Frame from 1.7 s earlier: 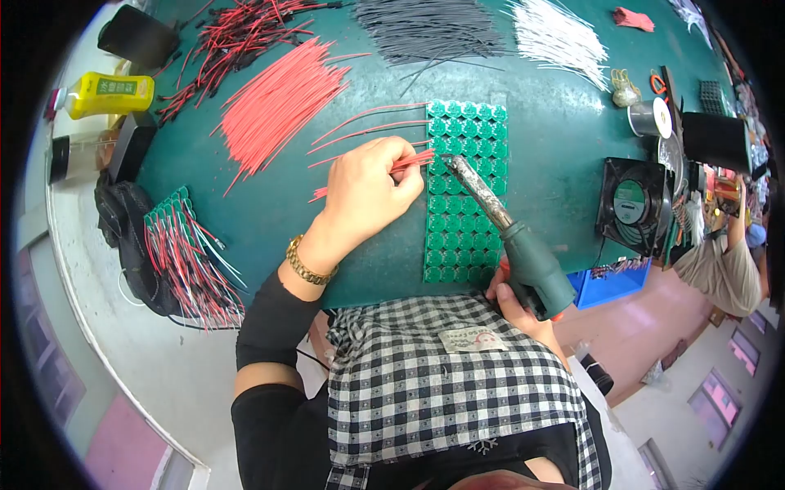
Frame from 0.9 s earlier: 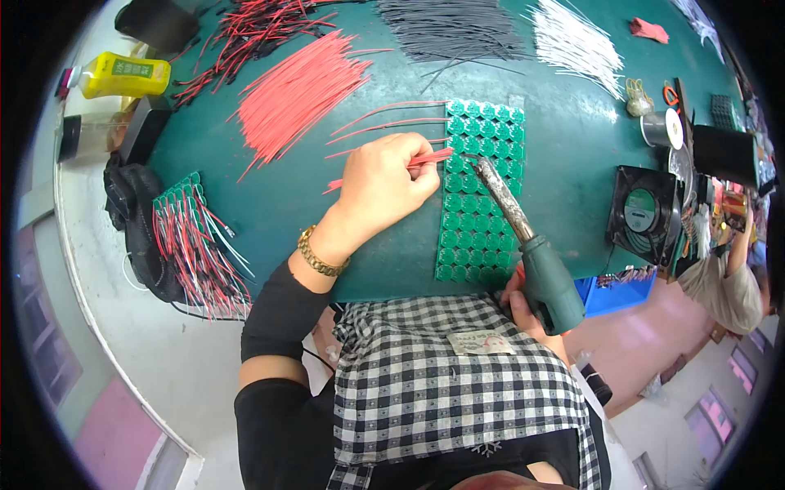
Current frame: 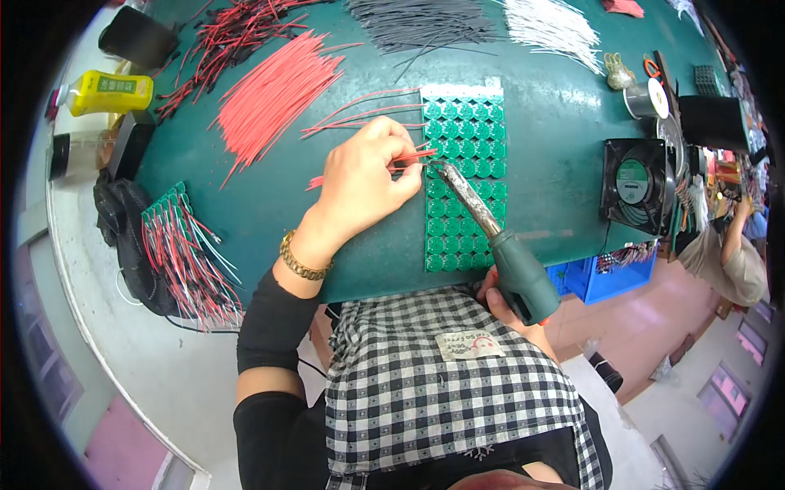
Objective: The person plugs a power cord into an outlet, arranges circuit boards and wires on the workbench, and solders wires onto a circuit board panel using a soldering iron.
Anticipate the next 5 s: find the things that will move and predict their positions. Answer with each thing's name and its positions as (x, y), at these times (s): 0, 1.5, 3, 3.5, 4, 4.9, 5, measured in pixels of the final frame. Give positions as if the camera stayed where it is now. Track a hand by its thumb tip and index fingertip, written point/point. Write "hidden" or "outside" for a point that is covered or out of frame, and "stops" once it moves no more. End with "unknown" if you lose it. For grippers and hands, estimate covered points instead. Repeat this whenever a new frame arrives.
green soldering iron gun: (513, 257) (535, 274) (530, 270) (540, 255) (542, 254) (522, 242) (521, 241)
small bunch of red wires: (400, 160) (391, 161) (396, 185) (402, 182) (221, 144) (397, 156) (397, 157)
left hand: (411, 167)/(409, 160) (400, 167)/(402, 160) (405, 187)/(403, 183) (406, 182)/(403, 178) (241, 116)/(240, 126) (406, 163)/(401, 156) (404, 163)/(400, 157)
right hand: (479, 295)/(488, 270) (503, 297)/(505, 281) (500, 295)/(500, 281) (508, 288)/(512, 257) (509, 288)/(511, 256) (494, 279)/(494, 253) (494, 279)/(493, 253)

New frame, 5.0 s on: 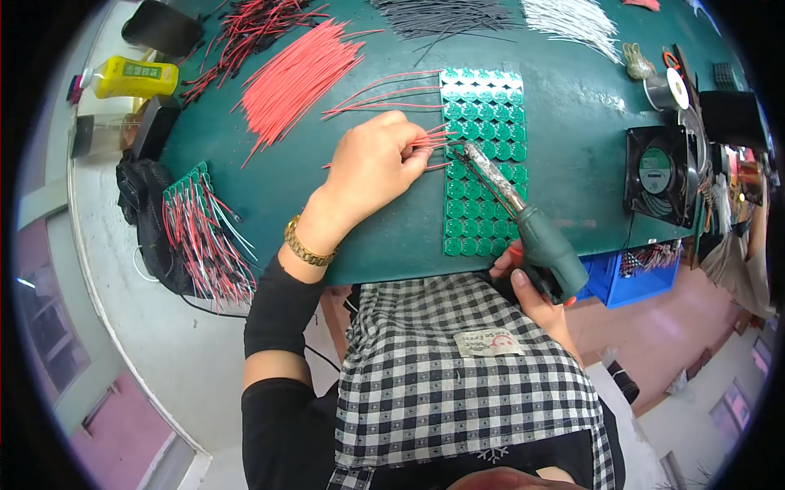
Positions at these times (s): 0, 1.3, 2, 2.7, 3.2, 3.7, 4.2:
green soldering iron gun: (540, 234) (548, 243) (535, 235) (560, 241) (557, 244) (555, 271) (533, 275)
small bunch of red wires: (415, 145) (391, 146) (415, 136) (416, 136) (415, 136) (387, 167) (410, 190)
left hand: (422, 151)/(418, 144) (408, 145)/(405, 138) (434, 144)/(431, 136) (433, 146)/(431, 138) (432, 145)/(428, 138) (406, 160)/(405, 160) (419, 189)/(419, 186)
right hand: (510, 272)/(511, 245) (517, 275)/(516, 254) (507, 273)/(511, 254) (525, 276)/(529, 242) (523, 276)/(525, 248) (522, 290)/(521, 275) (501, 303)/(505, 284)

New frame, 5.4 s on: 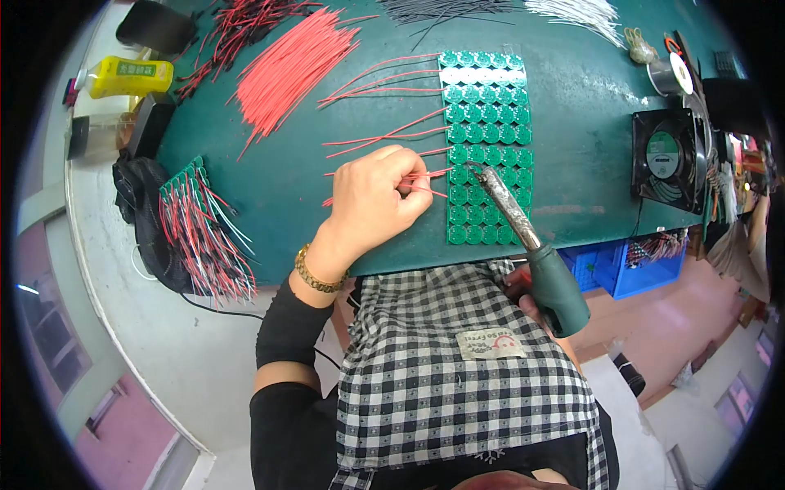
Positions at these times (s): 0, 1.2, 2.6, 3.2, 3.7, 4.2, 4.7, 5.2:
green soldering iron gun: (549, 271) (557, 285) (555, 293) (542, 295) (553, 296) (562, 297) (546, 300) (537, 298)
small bunch of red wires: (407, 183) (413, 191) (415, 192) (418, 211) (418, 213) (405, 199) (416, 233) (417, 229)
left hand: (419, 182)/(414, 179) (430, 187)/(429, 183) (429, 187)/(425, 186) (432, 212)/(424, 210) (430, 211)/(424, 210) (417, 195)/(416, 188) (431, 227)/(424, 229) (432, 228)/(424, 230)
right hand: (511, 297)/(513, 276) (524, 308)/(525, 280) (524, 314)/(525, 287) (513, 318)/(514, 294) (522, 318)/(523, 291) (530, 320)/(532, 294) (519, 323)/(518, 304) (515, 321)/(514, 308)

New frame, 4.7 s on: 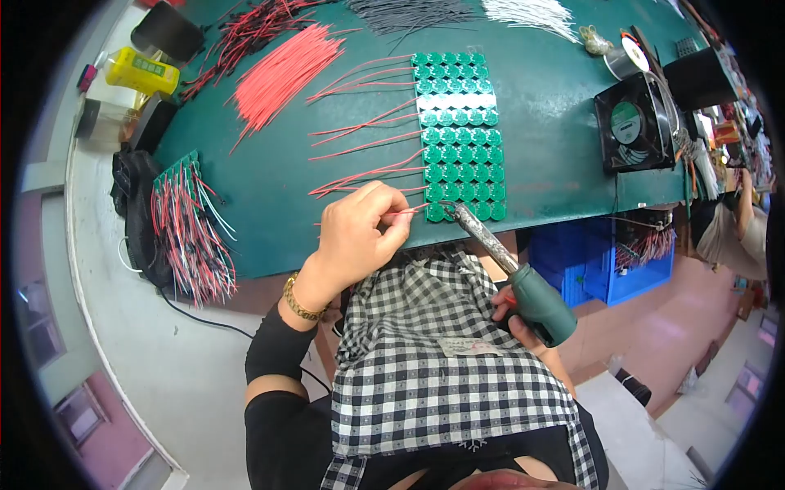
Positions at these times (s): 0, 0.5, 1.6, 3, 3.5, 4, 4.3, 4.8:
green soldering iron gun: (531, 288) (521, 286) (563, 255) (595, 213) (602, 212) (577, 114) (547, 93) (478, 14)
small bunch of red wires: (390, 217) (392, 214) (349, 232) stops
small bunch of black wires: hidden hidden hidden outside (384, 58) (383, 55) (378, 62) (404, 60)
left hand: (406, 212)/(398, 213) (406, 214)/(398, 215) (272, 75)/(274, 62) (353, 1)/(347, 0) (376, 56)/(366, 58) (389, 52)/(398, 56) (382, 62)/(388, 60) (406, 50)/(405, 83)
right hand: (506, 316)/(501, 296) (501, 314)/(498, 299) (536, 290)/(535, 258) (576, 254)/(565, 223) (579, 253)/(569, 219) (571, 166)/(550, 141) (531, 137)/(520, 116) (411, 66)/(440, 27)

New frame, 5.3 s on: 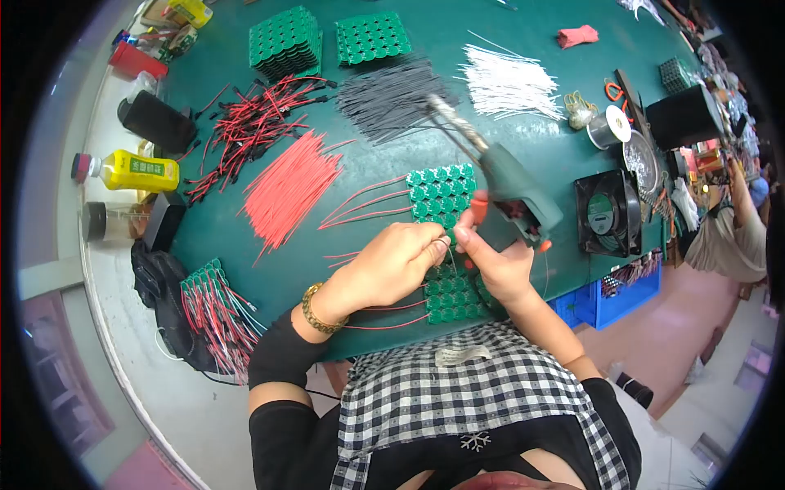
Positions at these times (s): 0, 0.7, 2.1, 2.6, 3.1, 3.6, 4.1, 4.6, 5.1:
green soldering iron gun: (509, 174) (560, 184) (498, 227) (492, 225) (495, 224) (525, 218) (543, 220) (530, 236) (501, 247)
small bunch of black wires: (443, 245) hidden (383, 173) (384, 171) (385, 171) (386, 170) (386, 170) (384, 194) (390, 198)
left hand: (446, 243)/(434, 255) (362, 214)/(359, 212) (397, 180)/(392, 177) (395, 181)/(392, 178) (396, 180)/(392, 178) (397, 180)/(393, 178) (397, 179)/(391, 179) (395, 187)/(388, 183) (402, 197)/(394, 195)
right hand: (456, 238)/(476, 191) (493, 240)/(518, 203) (496, 275)/(482, 244) (486, 272)/(477, 253) (492, 271)/(479, 249) (529, 266)/(503, 233) (546, 267)/(521, 232) (531, 286)/(506, 248) (500, 295)/(486, 262)

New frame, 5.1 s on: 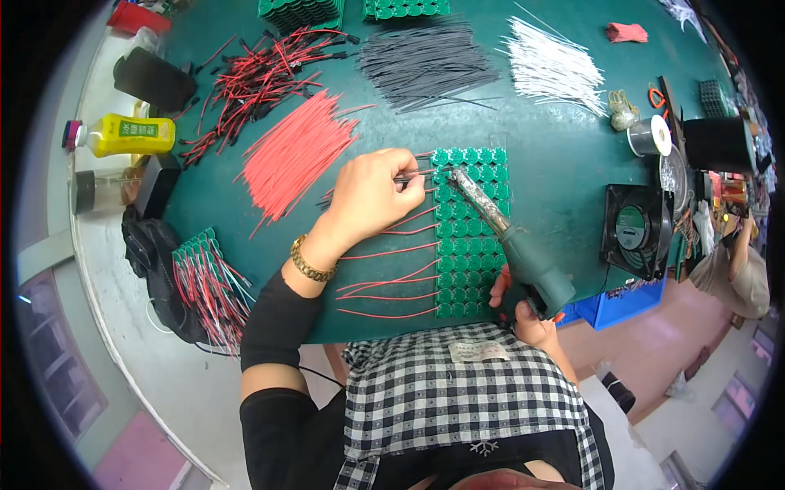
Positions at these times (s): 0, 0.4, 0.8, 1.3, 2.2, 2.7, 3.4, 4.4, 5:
green soldering iron gun: (524, 251) (516, 247) (548, 255) (564, 254) (550, 264) (527, 269) (521, 267) (539, 288) (523, 290)
small bunch of black wires: (402, 179) (401, 178) (404, 178) (407, 176) (404, 192) (411, 190) (413, 192) (383, 176) (417, 214)
left hand: (417, 179)/(408, 176) (417, 179)/(408, 176) (417, 180)/(406, 178) (419, 180)/(411, 177) (423, 189)/(416, 184) (428, 190)/(423, 186) (429, 193)/(424, 187) (394, 169)/(388, 164) (433, 214)/(424, 208)
right hand: (517, 308)/(503, 264) (505, 301)/(498, 273) (528, 312)/(517, 265) (554, 315)/(532, 261) (548, 318)/(523, 271) (514, 319)/(508, 285) (510, 322)/(501, 288) (521, 336)/(513, 291) (503, 334)/(502, 305)

